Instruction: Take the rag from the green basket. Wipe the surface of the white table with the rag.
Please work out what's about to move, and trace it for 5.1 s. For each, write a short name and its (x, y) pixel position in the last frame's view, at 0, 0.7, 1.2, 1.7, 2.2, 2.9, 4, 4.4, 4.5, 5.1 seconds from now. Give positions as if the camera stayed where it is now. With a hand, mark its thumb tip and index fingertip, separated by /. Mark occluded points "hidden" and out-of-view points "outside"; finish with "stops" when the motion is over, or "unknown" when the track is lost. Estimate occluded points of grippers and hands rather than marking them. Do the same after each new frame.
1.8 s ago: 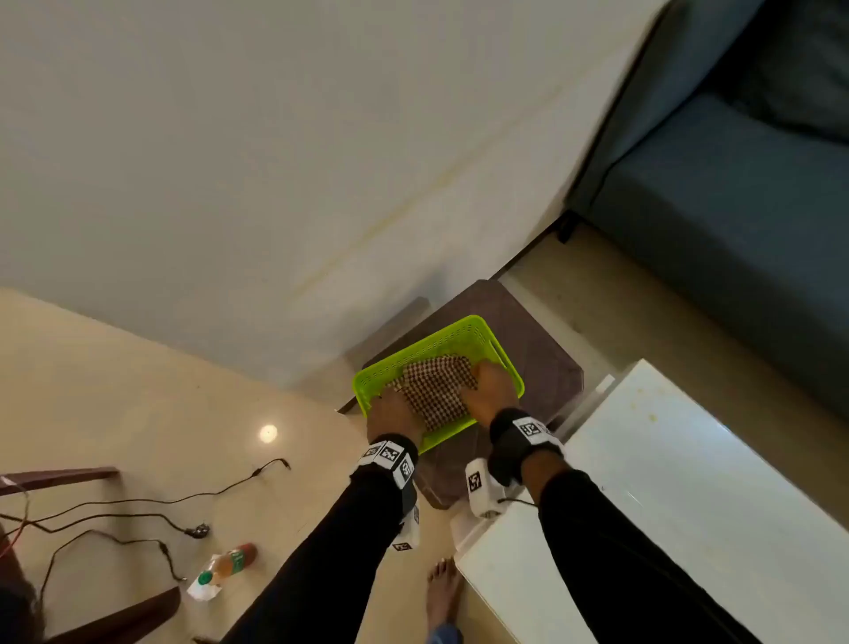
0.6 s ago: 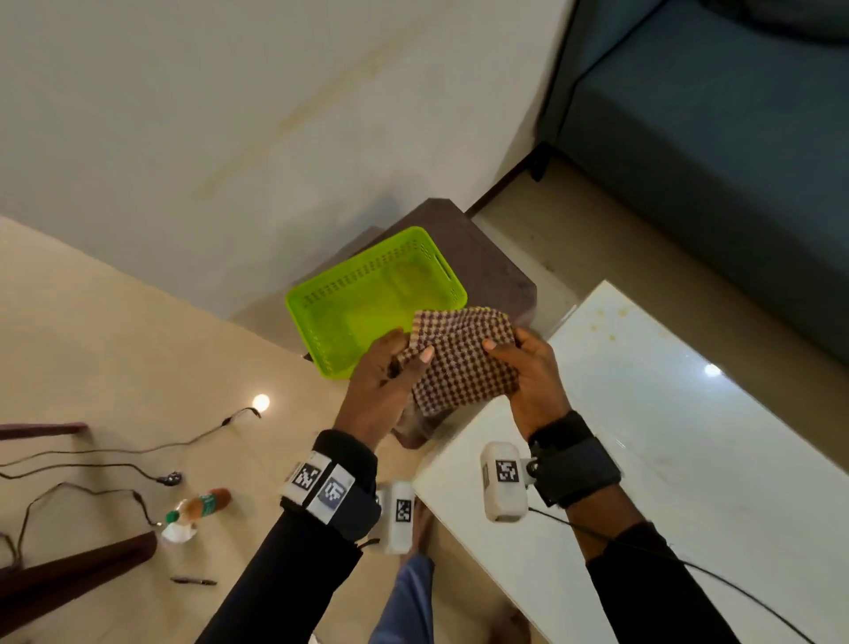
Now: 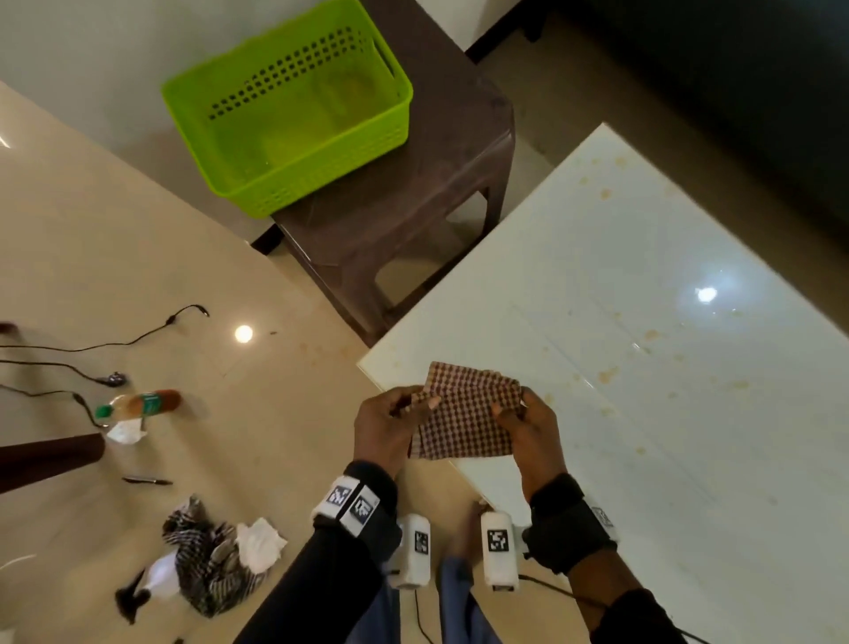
brown checkered rag: (466, 412) (421, 371) (455, 339) (462, 317) (437, 327) (414, 367) (478, 336) (424, 373) (469, 338) (524, 270)
left hand: (439, 399)/(434, 393) (365, 348)/(375, 363) (364, 350)/(373, 345) (363, 356)/(371, 348) (361, 324)/(367, 349) (360, 331)/(370, 356) (411, 330)/(373, 356) (409, 335)/(372, 357) (403, 339)/(360, 349) (391, 364)/(392, 333)
right hand: (500, 411)/(492, 388) (382, 390)/(403, 348) (420, 338)/(456, 311) (424, 328)/(443, 289) (399, 342)/(417, 301) (393, 401)/(391, 355) (449, 350)/(462, 314) (398, 400)/(405, 354) (445, 353)/(457, 313) (486, 270)/(518, 243)

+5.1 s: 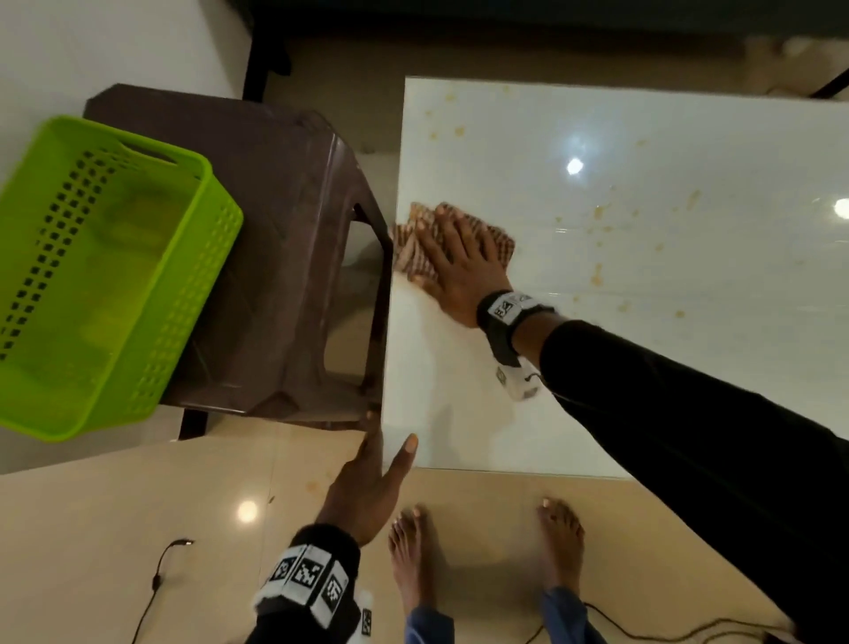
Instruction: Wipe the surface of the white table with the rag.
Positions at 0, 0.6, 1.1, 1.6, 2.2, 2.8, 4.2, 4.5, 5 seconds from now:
brown checkered rag: (454, 247) (489, 253) (519, 241) (524, 396) (663, 420) (531, 380) (508, 277) (547, 245) (610, 229)
left hand: (413, 438)/(386, 405) (411, 413)/(384, 355) (410, 443)/(393, 343) (422, 429)/(403, 321) (485, 445)/(457, 295) stops
right hand: (421, 275)/(427, 228) (458, 281)/(460, 235) (484, 267)/(495, 223) (492, 422)/(511, 374) (621, 414)/(675, 394) (510, 412)/(515, 357) (494, 315)/(488, 265) (518, 272)/(532, 225) (574, 241)/(607, 209)

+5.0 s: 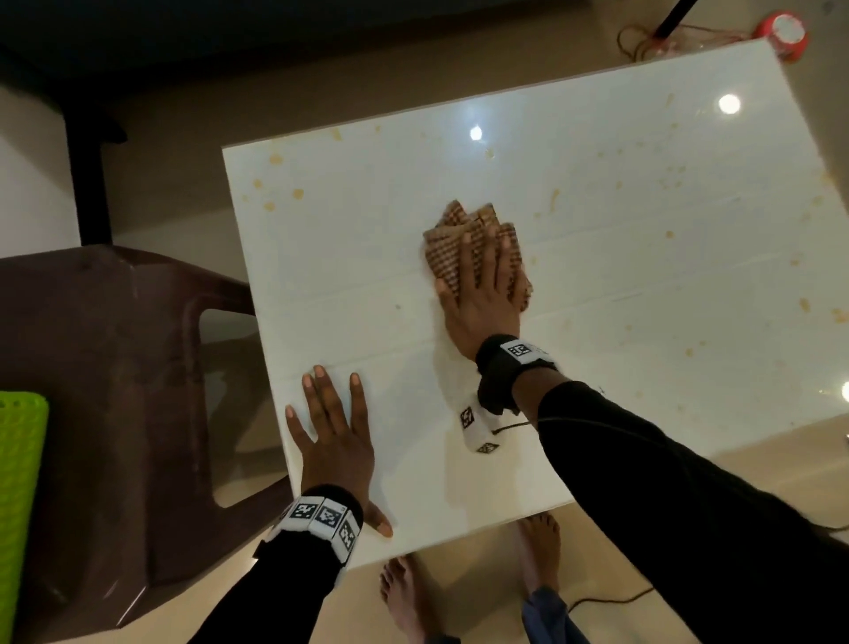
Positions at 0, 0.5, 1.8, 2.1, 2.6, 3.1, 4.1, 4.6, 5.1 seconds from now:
brown checkered rag: (476, 259) (489, 273) (537, 412) (562, 409) (605, 408) (606, 419) (588, 382) (595, 319) (559, 283)
left hand: (404, 526)/(336, 378) (404, 530)/(338, 377) (417, 535)/(336, 380) (492, 489)/(429, 338) (499, 467)/(431, 328) (501, 470)/(429, 328) (517, 404)/(430, 277) (523, 398)/(427, 272) (527, 393)/(425, 270)
right hand: (444, 282)/(468, 238) (469, 306)/(484, 257) (512, 466)/(532, 406) (527, 456)/(550, 394) (585, 443)/(590, 388) (584, 455)/(591, 398) (549, 417)/(578, 363) (563, 353)/(586, 300) (536, 318)/(547, 267)

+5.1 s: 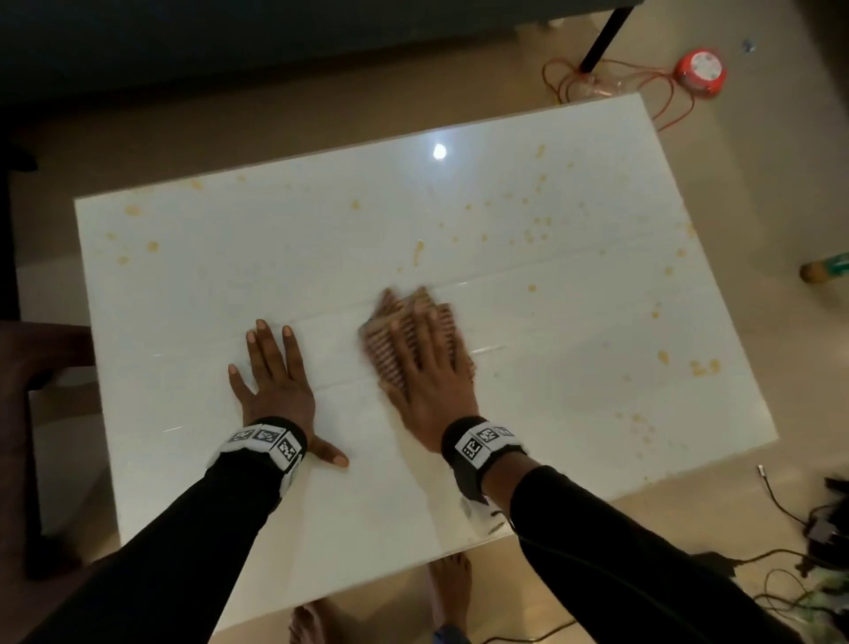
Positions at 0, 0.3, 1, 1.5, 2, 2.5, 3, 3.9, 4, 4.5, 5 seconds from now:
brown checkered rag: (414, 341) (510, 294) (413, 322) (450, 319) (526, 317) (588, 382) (630, 426) (632, 424) (671, 418) (639, 364) (573, 308)
left hand: (364, 459)/(271, 331) (365, 458)/(272, 332) (362, 458)/(270, 331) (363, 459)/(271, 331) (367, 462)/(275, 334) (467, 465)/(391, 323) (482, 483)/(443, 324) (481, 483)/(444, 324) (482, 483)/(443, 324) (481, 476)/(438, 322) (481, 470)/(437, 320)
right hand: (389, 377)/(403, 324) (474, 318)/(501, 275) (388, 356)/(407, 304) (422, 353)/(439, 303) (489, 338)/(521, 297) (552, 403)/(585, 363) (597, 453)/(629, 411) (607, 458)/(626, 411) (637, 435)/(672, 404) (599, 381)/(635, 350) (531, 340)/(558, 294)

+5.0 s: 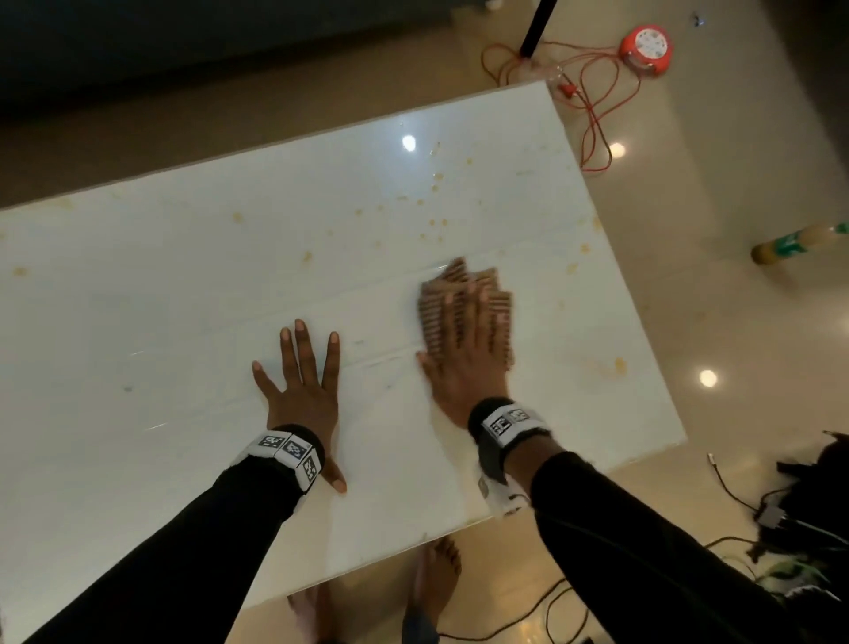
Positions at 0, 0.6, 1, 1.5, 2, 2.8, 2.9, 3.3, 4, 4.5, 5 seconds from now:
brown checkered rag: (466, 315) (426, 332) (490, 306) (555, 369) (637, 392) (643, 410) (590, 428) (654, 405) (585, 295) (485, 289) (560, 176)
left hand: (359, 490)/(317, 336) (360, 491)/(317, 337) (364, 489)/(319, 336) (366, 494)/(316, 336) (452, 436)/(382, 294) unknown
right hand: (423, 349)/(451, 300) (414, 372)/(411, 320) (453, 340)/(475, 295) (519, 403)/(549, 356) (592, 419)/(625, 379) (608, 440)/(635, 403) (558, 460)/(582, 415) (624, 441)/(650, 398) (567, 328)/(580, 285) (471, 333)/(474, 282) (543, 212)/(551, 177)

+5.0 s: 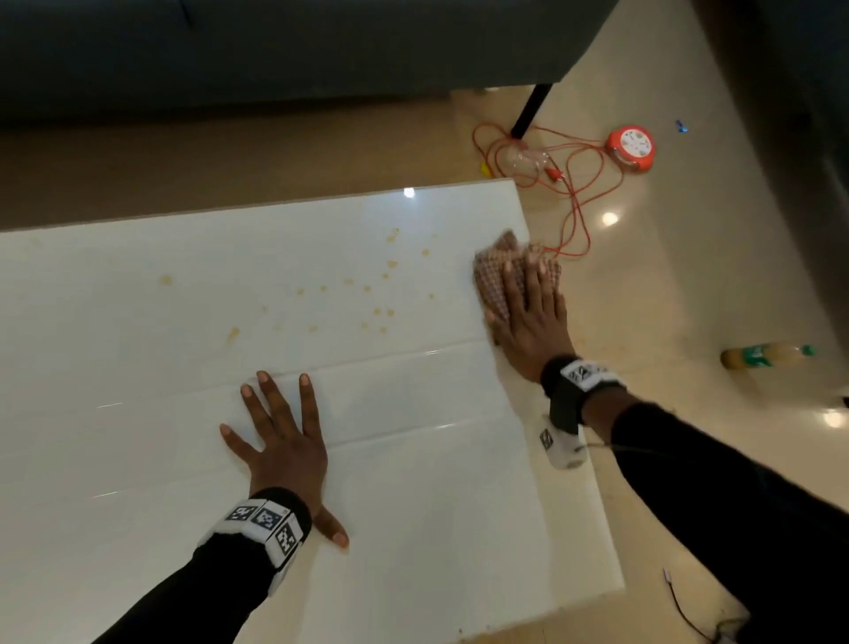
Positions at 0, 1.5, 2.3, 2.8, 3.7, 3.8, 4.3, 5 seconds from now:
brown checkered rag: (517, 279) (423, 260) (374, 281) (492, 194) (443, 289) (463, 290) (349, 254) (318, 216)
left hand: (368, 538)/(283, 385) (363, 537)/(282, 381) (360, 534)/(282, 383) (359, 536)/(282, 383) (356, 536)/(280, 382) (353, 528)/(276, 382) (200, 498)/(81, 390) (200, 496)/(77, 386)
right hand: (494, 315)/(510, 277) (396, 296)/(419, 252) (357, 329)/(367, 278) (464, 226)/(484, 190) (423, 334)/(438, 285) (422, 317)/(458, 279) (319, 295)/(350, 250) (287, 251)/(312, 205)

